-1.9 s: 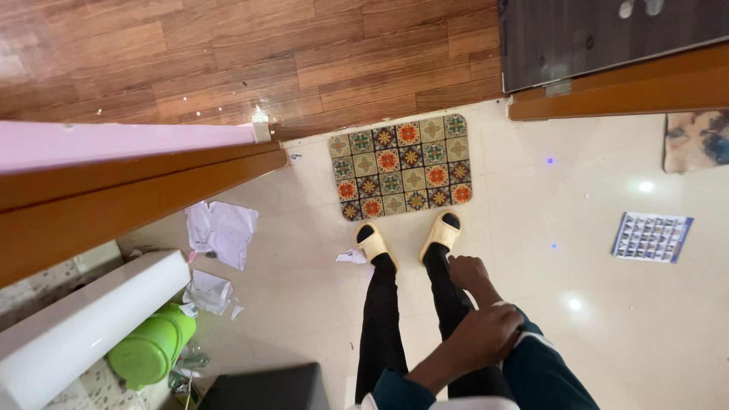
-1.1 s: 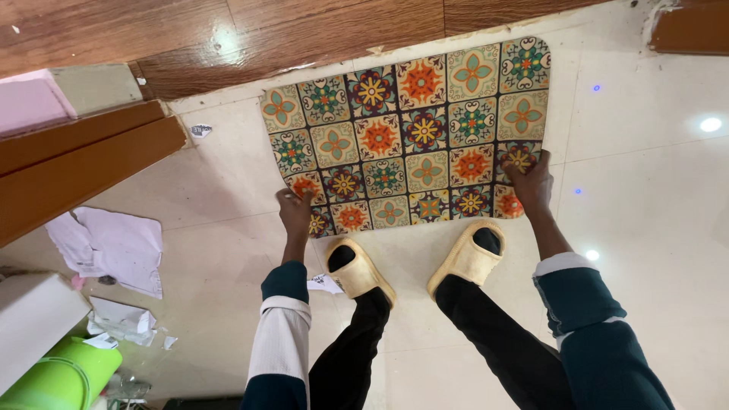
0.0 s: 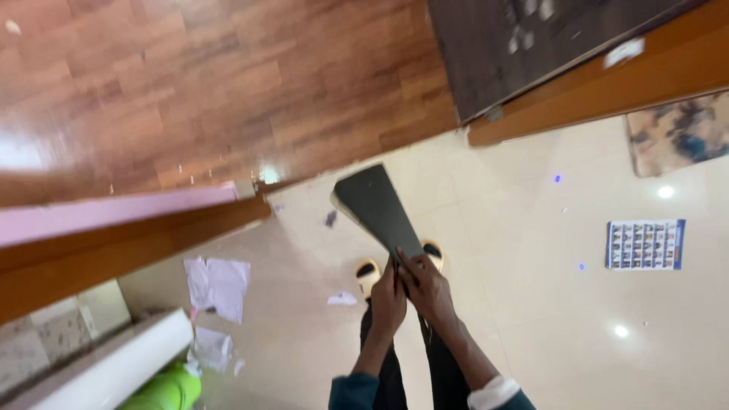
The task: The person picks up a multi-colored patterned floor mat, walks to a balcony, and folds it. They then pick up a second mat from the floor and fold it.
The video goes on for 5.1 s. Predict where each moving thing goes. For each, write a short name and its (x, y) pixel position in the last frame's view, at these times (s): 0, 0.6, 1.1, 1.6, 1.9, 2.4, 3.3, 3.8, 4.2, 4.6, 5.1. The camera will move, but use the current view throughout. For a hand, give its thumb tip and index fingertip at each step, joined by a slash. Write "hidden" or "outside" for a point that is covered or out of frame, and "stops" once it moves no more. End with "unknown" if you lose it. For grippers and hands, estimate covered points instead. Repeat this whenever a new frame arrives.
multi-colored patterned floor mat with black backing: (382, 214) (535, 358) outside outside outside outside outside hidden hidden hidden hidden
left hand: (398, 270)/(394, 249) (488, 344)/(490, 327) outside/(673, 395) outside outside outside outside outside outside outside outside
right hand: (403, 269)/(399, 248) (498, 397)/(513, 355) outside outside outside outside outside outside outside outside outside

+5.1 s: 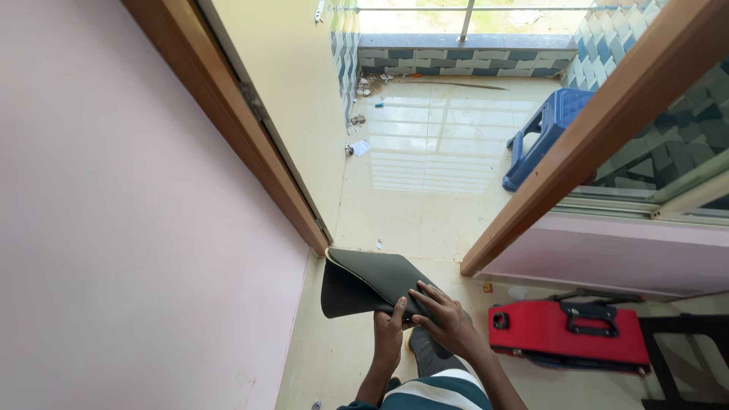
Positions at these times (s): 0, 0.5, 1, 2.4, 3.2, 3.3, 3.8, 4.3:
multi-colored patterned floor mat with black backing: (376, 282) (393, 140) (409, 69) outside outside outside outside outside
left hand: (402, 299)/(408, 297) (411, 147)/(413, 154) (422, 69)/(426, 76) outside outside outside outside outside
right hand: (415, 319)/(413, 291) (421, 161)/(418, 144) (431, 80)/(428, 72) outside outside outside outside outside

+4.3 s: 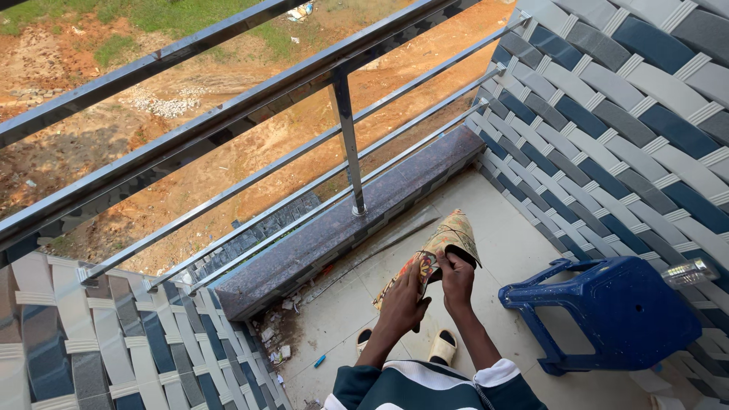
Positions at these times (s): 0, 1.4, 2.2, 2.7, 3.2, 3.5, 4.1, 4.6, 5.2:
multi-colored patterned floor mat with black backing: (433, 256) (427, 255) (413, 309) (438, 207) (420, 314) (435, 239) (413, 316) (454, 217) (412, 305)
left hand: (429, 297)/(416, 257) (375, 230)/(379, 224) (381, 284)/(390, 278) (385, 259)/(403, 238) (383, 279)/(388, 277) (374, 244)/(383, 224) (381, 284)/(391, 275) (387, 259)/(401, 243) (373, 268)/(378, 266)
right hand: (439, 248)/(435, 261) (460, 225)/(455, 218) (455, 273)/(449, 267) (482, 245)/(470, 231) (459, 273)/(453, 269) (503, 225)/(488, 213) (459, 276)/(450, 270) (507, 248)/(496, 229) (460, 260)/(451, 254)

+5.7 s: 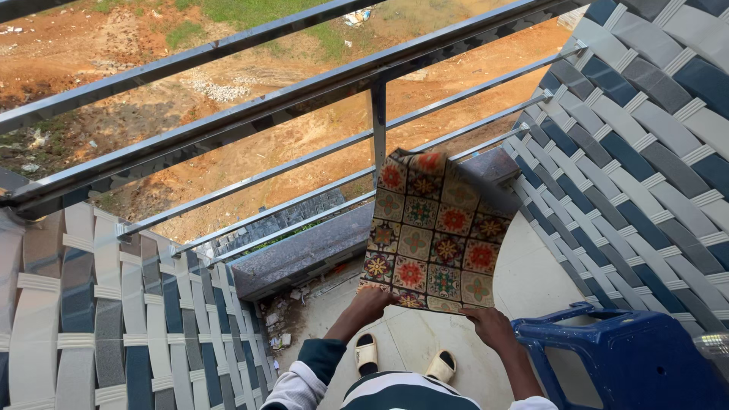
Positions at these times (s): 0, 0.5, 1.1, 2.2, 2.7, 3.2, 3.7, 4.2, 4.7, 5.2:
multi-colored patterned floor mat with black backing: (433, 237) (417, 314) (420, 330) (409, 353) (444, 296) (438, 309) (425, 307) (449, 301) (472, 317) (464, 265)
left hand: (383, 297)/(402, 295) (389, 285)/(403, 276) (386, 302)/(394, 300) (387, 312)/(398, 303) (423, 310)/(428, 306) (412, 303)/(409, 302) (407, 326)/(402, 316) (387, 319)/(383, 315) (381, 299)/(373, 308) (426, 272)/(423, 286)
right hand: (472, 321)/(461, 312) (478, 293)/(471, 285) (472, 318)/(466, 311) (464, 322)/(461, 316) (428, 318)/(429, 311) (460, 304)/(466, 302) (481, 309)/(476, 295) (505, 311)/(501, 292) (540, 288)/(541, 296) (510, 285)/(500, 297)

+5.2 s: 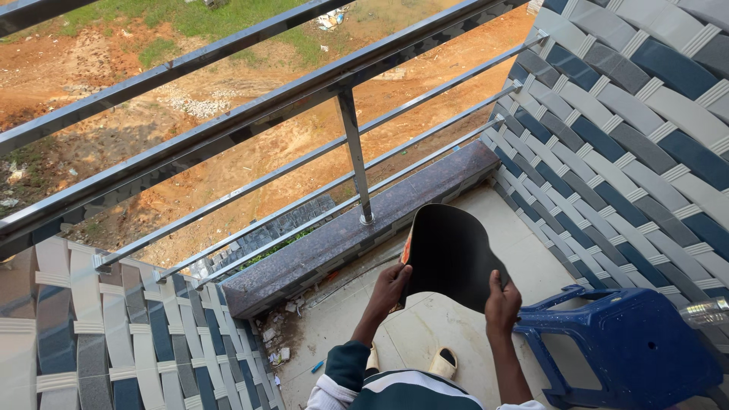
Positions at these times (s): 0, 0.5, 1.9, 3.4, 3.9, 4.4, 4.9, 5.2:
multi-colored patterned floor mat with black backing: (449, 255) (428, 265) (423, 286) (416, 273) (406, 284) (417, 289) (423, 283) (405, 267)
left hand: (411, 266)/(410, 279) (420, 254)/(418, 269) (363, 248)/(365, 269) (406, 267)/(415, 272) (382, 260)/(382, 282) (354, 251)/(357, 271) (320, 252)/(333, 264) (346, 252)/(351, 275)
right hand: (495, 270)/(487, 282) (427, 267)/(428, 266) (474, 261)/(466, 256) (414, 282)/(412, 280) (433, 276)/(430, 270) (475, 263)/(467, 256) (501, 257)/(490, 269) (466, 269)/(460, 262)

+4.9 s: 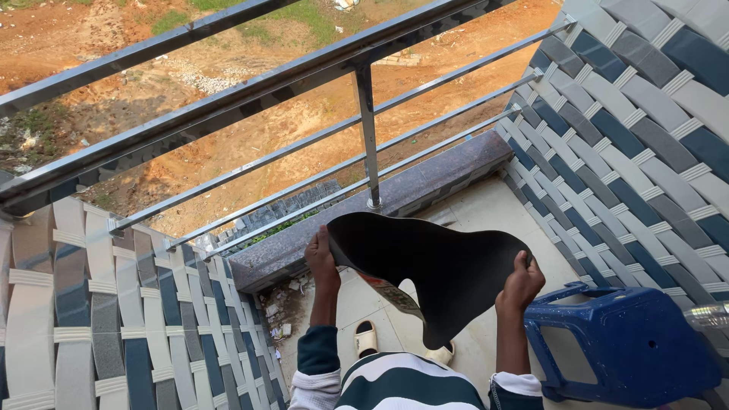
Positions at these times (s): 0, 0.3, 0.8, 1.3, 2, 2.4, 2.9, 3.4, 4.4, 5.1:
multi-colored patterned floor mat with black backing: (431, 268) (413, 250) (423, 260) (418, 280) (409, 262) (413, 263) (397, 288) (410, 307) (420, 318) (435, 248)
left hand: (330, 231)/(342, 243) (357, 232)/(359, 255) (307, 234)/(319, 249) (360, 232)/(370, 248) (387, 239)/(381, 261) (389, 242)/(389, 261) (373, 243)/(366, 259) (374, 297)/(380, 292) (382, 303)/(389, 294) (381, 311)/(396, 310)
right hand: (511, 247)/(499, 259) (475, 257)/(469, 250) (533, 256)/(524, 247) (485, 253)/(473, 267) (447, 254)/(445, 261) (423, 273)/(412, 260) (447, 292)/(438, 283) (444, 284)/(450, 284) (473, 335)/(477, 331) (479, 317)/(462, 303)

